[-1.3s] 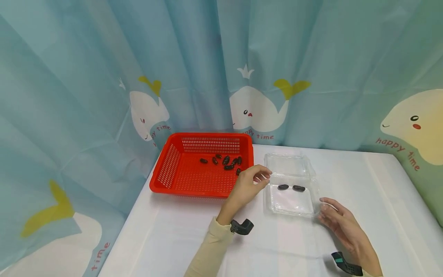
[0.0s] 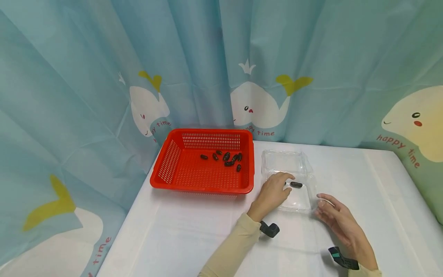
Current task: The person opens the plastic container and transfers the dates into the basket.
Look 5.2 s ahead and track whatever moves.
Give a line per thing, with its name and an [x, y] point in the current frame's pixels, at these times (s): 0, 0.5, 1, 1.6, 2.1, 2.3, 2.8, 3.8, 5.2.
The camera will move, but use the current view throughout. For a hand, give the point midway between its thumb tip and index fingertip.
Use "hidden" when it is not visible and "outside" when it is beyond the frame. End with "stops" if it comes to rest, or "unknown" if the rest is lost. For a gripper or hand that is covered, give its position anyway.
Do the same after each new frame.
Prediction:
dark date: hidden hidden hidden [287, 189] [291, 190] [293, 190] [288, 189] [245, 162] [235, 168]
left hand: [292, 184] [293, 188] [286, 189] [285, 189] [293, 192] [295, 192] [290, 190] [239, 175] [233, 166]

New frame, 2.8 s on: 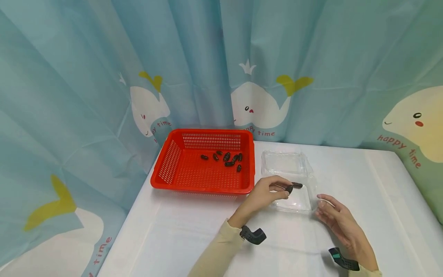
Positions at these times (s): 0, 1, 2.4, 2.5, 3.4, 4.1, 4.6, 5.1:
dark date: [289, 189] [245, 163] [235, 169] [234, 169] hidden [231, 172] stops
left hand: [291, 191] [239, 175] [234, 166] [234, 167] [232, 170] [233, 172] [230, 170] [233, 159]

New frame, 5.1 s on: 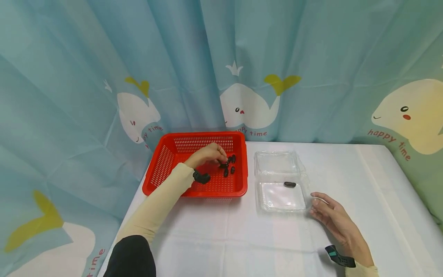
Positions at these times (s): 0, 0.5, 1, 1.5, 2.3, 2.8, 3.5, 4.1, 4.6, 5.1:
left hand: [226, 161] [239, 158] [258, 161] [280, 175] [290, 184] [291, 186] [289, 189] [290, 191] [292, 192] [281, 188]

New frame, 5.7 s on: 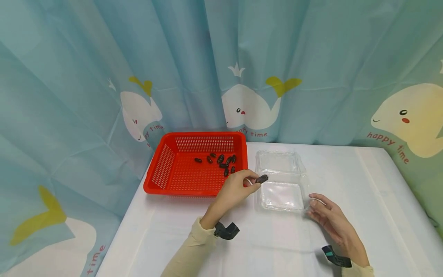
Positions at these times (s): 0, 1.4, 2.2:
dark date: [262, 178] [220, 164] [210, 169]
left hand: [260, 184] [216, 164] [205, 170]

